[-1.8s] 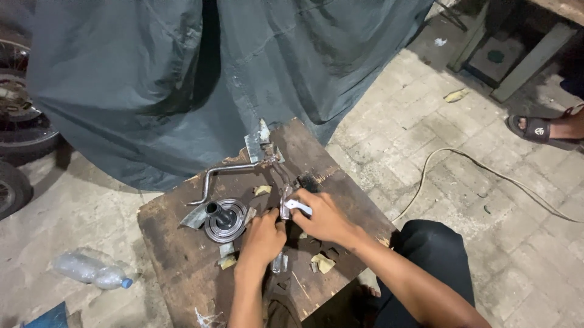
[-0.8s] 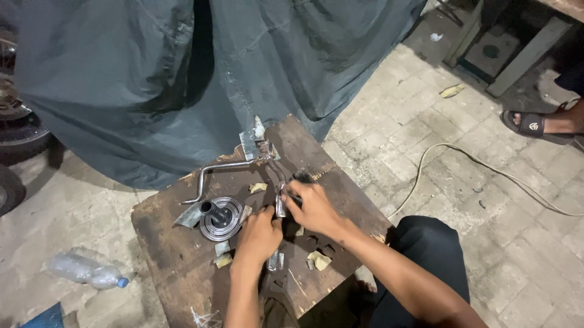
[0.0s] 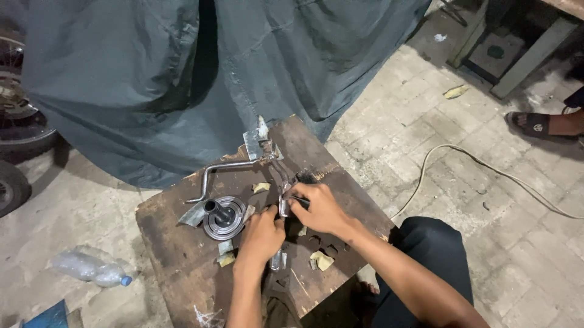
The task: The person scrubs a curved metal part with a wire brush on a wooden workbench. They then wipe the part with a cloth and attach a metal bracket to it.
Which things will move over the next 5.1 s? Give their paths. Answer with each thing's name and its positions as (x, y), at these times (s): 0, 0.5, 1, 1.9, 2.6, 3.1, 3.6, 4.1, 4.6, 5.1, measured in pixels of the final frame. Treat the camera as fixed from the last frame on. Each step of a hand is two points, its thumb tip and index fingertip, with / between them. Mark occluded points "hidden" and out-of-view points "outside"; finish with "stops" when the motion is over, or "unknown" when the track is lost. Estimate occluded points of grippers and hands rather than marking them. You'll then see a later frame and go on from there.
small folded piece of abrasive cloth: (298, 200) (298, 199) (299, 201) (300, 197) (298, 207) (300, 192) (297, 206) (300, 205) (293, 212) (295, 201)
left hand: (280, 224)/(277, 212) (284, 227)/(280, 216) (285, 224)/(279, 214) (286, 228)/(281, 216) (285, 226)/(280, 215) (283, 226)/(280, 214) (284, 224)/(280, 213) (276, 222)/(281, 222) stops
right hand: (290, 205)/(289, 204) (291, 199)/(292, 201) (288, 200)/(289, 202) (288, 199)/(289, 199) (285, 207)/(286, 210) (289, 192)/(290, 192) (284, 207)/(285, 208) (286, 203)/(285, 206) (298, 212)/(286, 210) (304, 201)/(289, 197)

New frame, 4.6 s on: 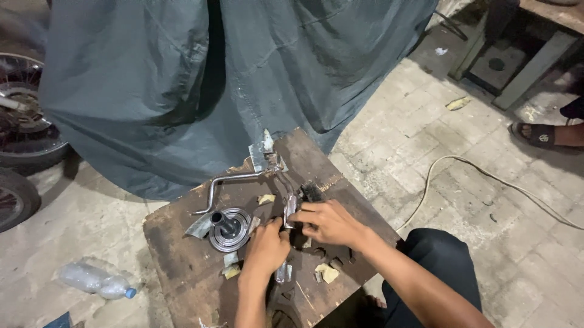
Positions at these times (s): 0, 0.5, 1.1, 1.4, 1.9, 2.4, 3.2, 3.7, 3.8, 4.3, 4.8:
long curved chrome part with a cylindrical boss: (288, 219) (290, 219) (290, 221) (290, 219) (289, 215) (285, 236) stops
small folded piece of abrasive cloth: (297, 223) (300, 212) (302, 212) (303, 215) (309, 221) (305, 241) (297, 243) (294, 246) (296, 244) (298, 245) (299, 234)
left hand: (281, 234)/(285, 233) (282, 233)/(286, 237) (288, 233)/(286, 219) (301, 232)/(285, 213) (294, 251)/(278, 217) (282, 263)/(274, 236) (283, 258)/(278, 237) (285, 265)/(278, 240) stops
right hand: (303, 224)/(291, 221) (308, 212)/(293, 209) (307, 213)/(294, 206) (306, 215)/(290, 208) (305, 225)/(299, 209) (304, 242)/(288, 232) (291, 246)/(283, 230) (285, 259)/(285, 236) (286, 255)/(285, 233) (286, 261)/(284, 232) (289, 248)/(288, 220)

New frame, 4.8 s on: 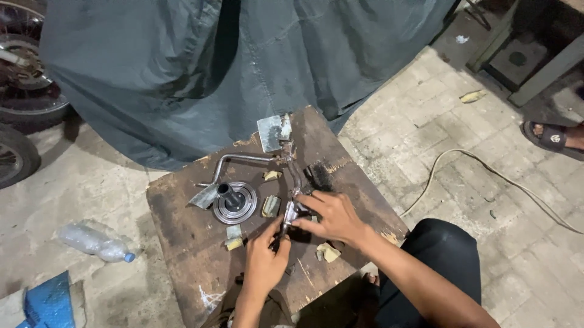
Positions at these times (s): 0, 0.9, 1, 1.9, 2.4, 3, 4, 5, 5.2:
small folded piece of abrasive cloth: (306, 212) (303, 214) (305, 202) (302, 218) (303, 208) (308, 205) (300, 225) stops
right hand: (294, 225)/(295, 198) (297, 220)/(295, 201) (306, 205)/(299, 196) (297, 219)/(297, 218) (296, 204)/(298, 208) (298, 199)/(300, 198) (285, 224)/(286, 224) (291, 219)/(293, 219) (290, 221)/(289, 218)

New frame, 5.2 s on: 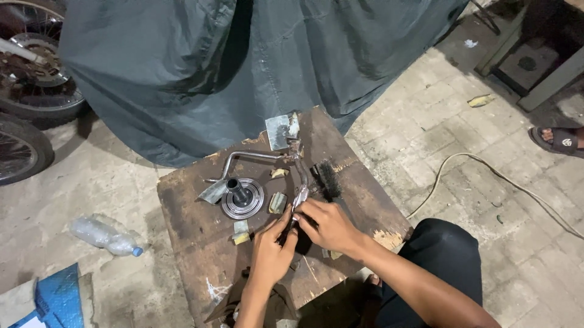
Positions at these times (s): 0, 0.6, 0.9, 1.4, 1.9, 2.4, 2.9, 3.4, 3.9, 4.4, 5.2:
small folded piece of abrasive cloth: (306, 219) (307, 219) (307, 219) (306, 220) (306, 220) (313, 207) (310, 209) (307, 219) (308, 220) (306, 221) (316, 206)
right hand: (296, 216)/(295, 213) (297, 216)/(298, 216) (298, 216)/(297, 215) (298, 217)/(296, 215) (297, 218)/(298, 217) (305, 203)/(308, 210) (300, 206)/(301, 207) (296, 215)/(294, 209) (295, 218)/(294, 213) (295, 219)/(294, 213) (311, 202)/(309, 204)

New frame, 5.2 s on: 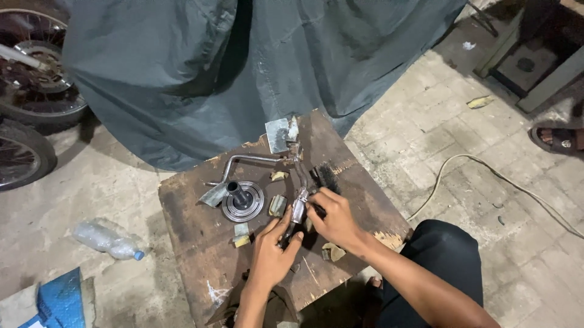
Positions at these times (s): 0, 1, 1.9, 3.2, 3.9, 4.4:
small folded piece of abrasive cloth: (316, 209) (311, 208) (308, 218) (310, 208) (308, 214) (312, 209)
left hand: (299, 233)/(291, 206) (297, 233)/(285, 199) (298, 234)/(290, 212) (293, 233)/(292, 208) (293, 239)/(292, 215) (284, 251)/(292, 210)
right hand: (311, 205)/(309, 207) (310, 204)/(306, 215) (297, 217)/(292, 210) (303, 207)/(302, 204) (301, 213)/(292, 201) (301, 209)/(297, 201)

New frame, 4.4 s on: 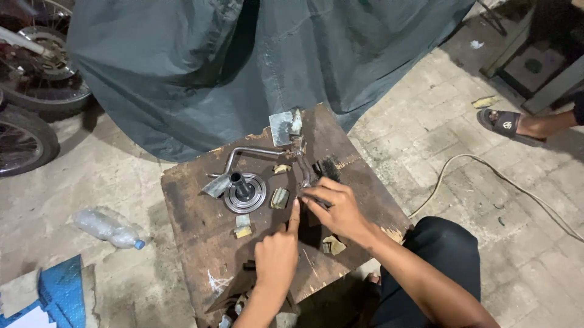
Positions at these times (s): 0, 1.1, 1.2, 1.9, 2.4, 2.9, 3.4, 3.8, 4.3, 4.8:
left hand: (285, 242)/(294, 201) (281, 246)/(293, 202) (283, 245)/(292, 201) (297, 232)/(289, 211) (296, 229)/(292, 212) stops
right hand: (304, 200)/(300, 192) (306, 197)/(301, 192) (306, 196)/(303, 191) (312, 196)/(308, 195) (302, 206)/(301, 204) (303, 203)/(304, 206) (300, 207)/(302, 202) (304, 197)/(305, 195) stops

